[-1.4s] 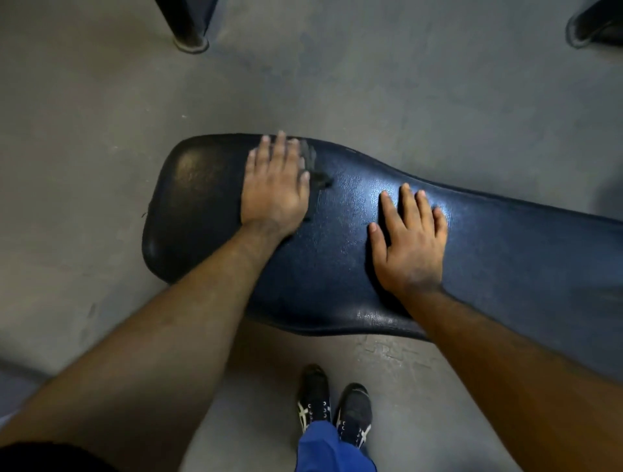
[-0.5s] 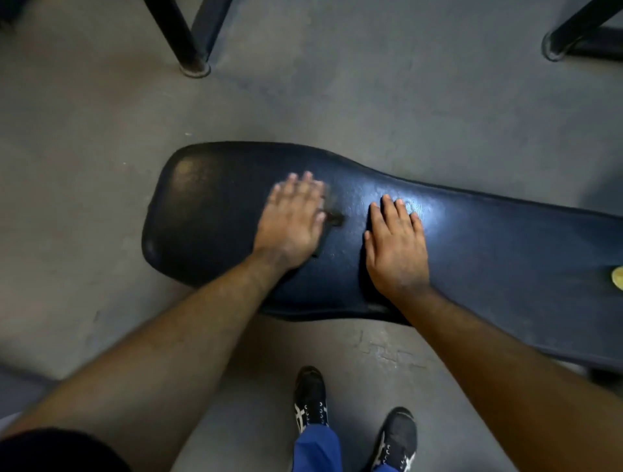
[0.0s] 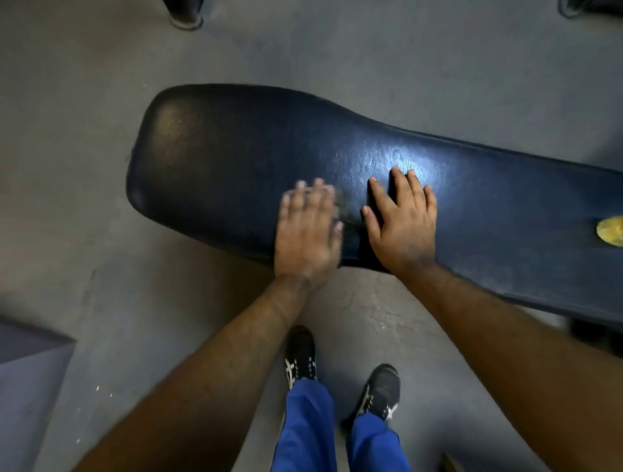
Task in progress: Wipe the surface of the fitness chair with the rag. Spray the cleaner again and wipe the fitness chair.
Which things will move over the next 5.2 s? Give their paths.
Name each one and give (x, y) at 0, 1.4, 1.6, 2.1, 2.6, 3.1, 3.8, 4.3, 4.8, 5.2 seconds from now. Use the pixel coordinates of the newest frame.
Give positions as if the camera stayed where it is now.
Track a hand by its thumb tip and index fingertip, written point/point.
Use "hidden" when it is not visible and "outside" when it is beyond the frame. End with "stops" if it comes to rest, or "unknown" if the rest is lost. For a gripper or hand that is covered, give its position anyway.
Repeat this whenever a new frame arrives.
plaid cleaning rag: (319, 220) (400, 191) (359, 127) (431, 164) (434, 214) (443, 212) (452, 171) (467, 181) (456, 177) (456, 177)
spray bottle with blue trigger head: (611, 231) (611, 231) (611, 231) (611, 231) (611, 231) (611, 231) (611, 231) (611, 231) (611, 231) (577, 181)
left hand: (336, 222)/(325, 187) (419, 191)/(413, 160) (380, 114)/(363, 99) (458, 160)/(450, 134) (459, 222)/(450, 187) (472, 219)/(461, 186) (483, 166)/(467, 139) (507, 180)/(490, 148) outside outside
right hand: (371, 207)/(377, 181) (462, 189)/(473, 163) (462, 190)/(477, 162) (498, 207)/(525, 181) (505, 235)/(514, 205) (528, 250)/(536, 220) (525, 241)/(533, 213) (537, 243)/(551, 205) outside outside

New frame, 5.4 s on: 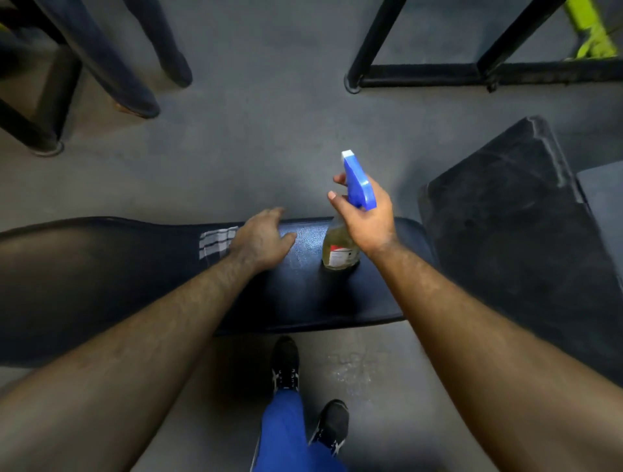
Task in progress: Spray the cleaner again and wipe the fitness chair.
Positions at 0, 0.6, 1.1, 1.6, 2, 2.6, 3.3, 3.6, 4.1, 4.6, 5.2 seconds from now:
spray bottle with blue trigger head: (349, 219) (308, 286) (319, 302) (383, 302) (435, 304) (458, 346) (380, 363) (344, 381) (275, 371) (127, 285) (129, 277)
left hand: (293, 231)/(280, 204) (262, 266)/(244, 242) (266, 264)/(250, 239) (333, 275)/(320, 252) (398, 280)/(383, 252) (396, 277)/(383, 252) (300, 298)/(284, 276) (277, 313)/(265, 287) (247, 328)/(241, 301) (162, 318)/(153, 312) (160, 305)/(150, 305)
right hand: (330, 194)/(335, 181) (280, 247)/(291, 252) (289, 262)/(300, 267) (356, 259)/(369, 272) (414, 256)/(420, 270) (435, 304)/(439, 309) (361, 319)/(369, 330) (317, 340)/(328, 345) (257, 331)/(266, 336) (107, 280)/(91, 269) (137, 308)/(145, 266)

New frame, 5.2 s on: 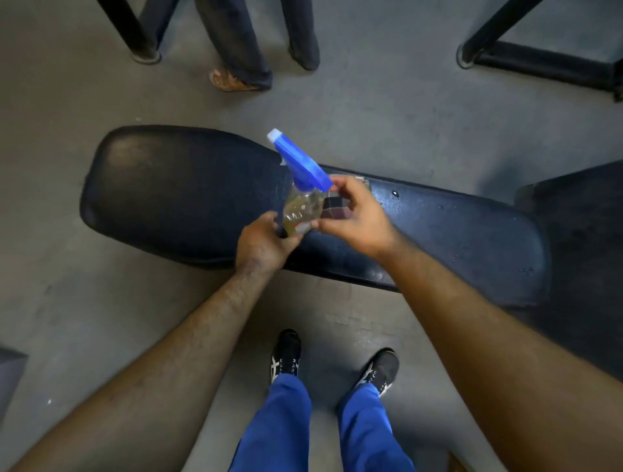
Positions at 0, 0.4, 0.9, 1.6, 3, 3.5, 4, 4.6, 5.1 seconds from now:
plaid cleaning rag: (338, 201) (342, 198) (338, 188) (375, 191) (387, 258) (408, 232) (413, 216) (416, 219) (411, 235)
left hand: (308, 229)/(289, 226) (351, 250)/(342, 234) (352, 242)/(334, 223) (350, 243)/(332, 224) (350, 250)/(346, 226) (358, 239)/(358, 215) (377, 232)/(369, 210) stops
right hand: (308, 224)/(320, 187) (359, 203)/(354, 197) (339, 194)/(336, 174) (369, 198)/(374, 181) (387, 269)/(388, 244) (403, 239)/(414, 219) (416, 221)/(416, 201) (424, 227)/(420, 204) (413, 241)/(421, 220)

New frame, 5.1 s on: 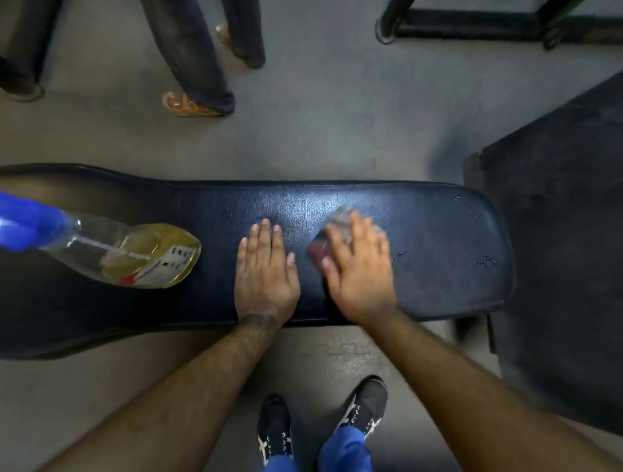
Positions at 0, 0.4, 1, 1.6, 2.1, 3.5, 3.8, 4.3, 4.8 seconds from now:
plaid cleaning rag: (338, 243) (324, 298) (360, 293) (401, 231) (409, 190) (454, 278) (456, 255) (473, 191) (489, 203)
left hand: (288, 252)/(271, 227) (285, 257)/(277, 231) (323, 248)/(316, 222) (349, 235)/(334, 206) (349, 234)/(333, 206) (414, 222)/(402, 197) stops
right hand: (329, 255)/(338, 225) (316, 327)/(316, 290) (347, 315)/(354, 277) (385, 251)/(399, 218) (393, 205)/(401, 177) (436, 295)/(446, 263) (440, 269)/(451, 237) (460, 194)/(475, 180) (473, 212)/(483, 187)

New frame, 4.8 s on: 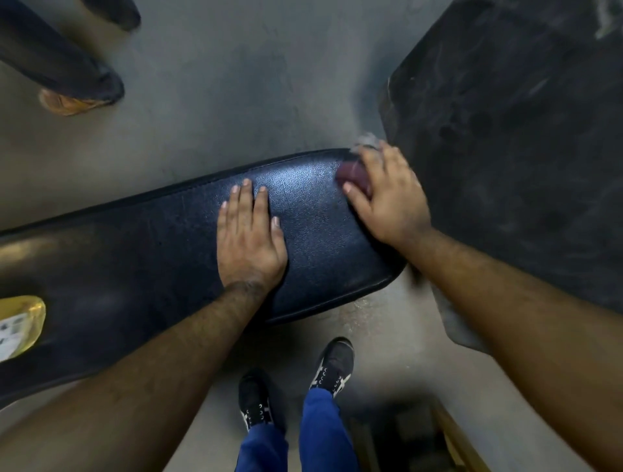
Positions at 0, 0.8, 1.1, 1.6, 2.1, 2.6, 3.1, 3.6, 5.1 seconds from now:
plaid cleaning rag: (364, 168) (312, 280) (280, 274) (258, 179) (280, 203) (197, 318) (197, 206) (149, 206) (90, 239)
left hand: (271, 217)/(255, 186) (261, 220)/(254, 192) (213, 257)/(189, 227) (205, 258)/(185, 228) (192, 261)/(185, 232) (114, 307)/(107, 275) (115, 290)/(94, 259) (111, 292)/(92, 261) (91, 335)/(73, 304)
right hand: (345, 185)/(357, 148) (299, 313)/(299, 270) (264, 306)/(271, 262) (240, 202)/(255, 167) (267, 227)/(276, 188) (188, 353)/(188, 307) (176, 231)/(197, 190) (144, 227)/(143, 189) (92, 261)/(83, 224)

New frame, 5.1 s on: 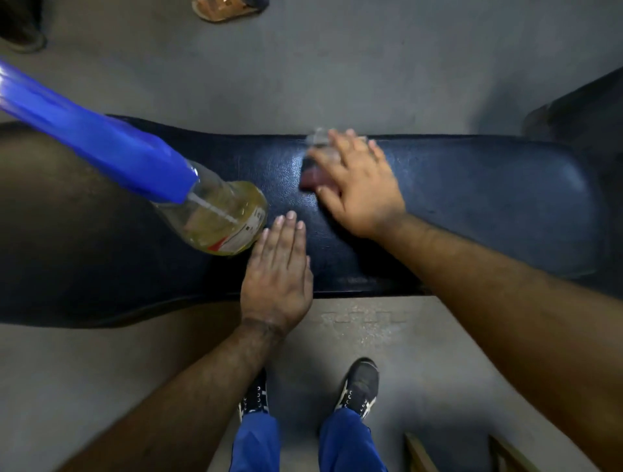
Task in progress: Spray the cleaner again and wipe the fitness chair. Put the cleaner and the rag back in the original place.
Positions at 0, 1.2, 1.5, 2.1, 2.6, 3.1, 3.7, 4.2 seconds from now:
plaid cleaning rag: (325, 164) (322, 243) (313, 214) (282, 169) (259, 271) outside hidden outside
spray bottle with blue trigger head: (185, 190) (185, 190) (188, 186) (53, 147) outside hidden hidden hidden
left hand: (303, 255)/(294, 221) (238, 289)/(206, 271) (248, 248)/(209, 204) (165, 212)/(144, 191) (161, 254)/(134, 245) outside/(119, 466) unknown
right hand: (322, 184)/(319, 148) (303, 262)/(323, 219) (298, 236)/(311, 197) (258, 196)/(284, 159) (259, 306)/(252, 255) outside/(335, 462) unknown

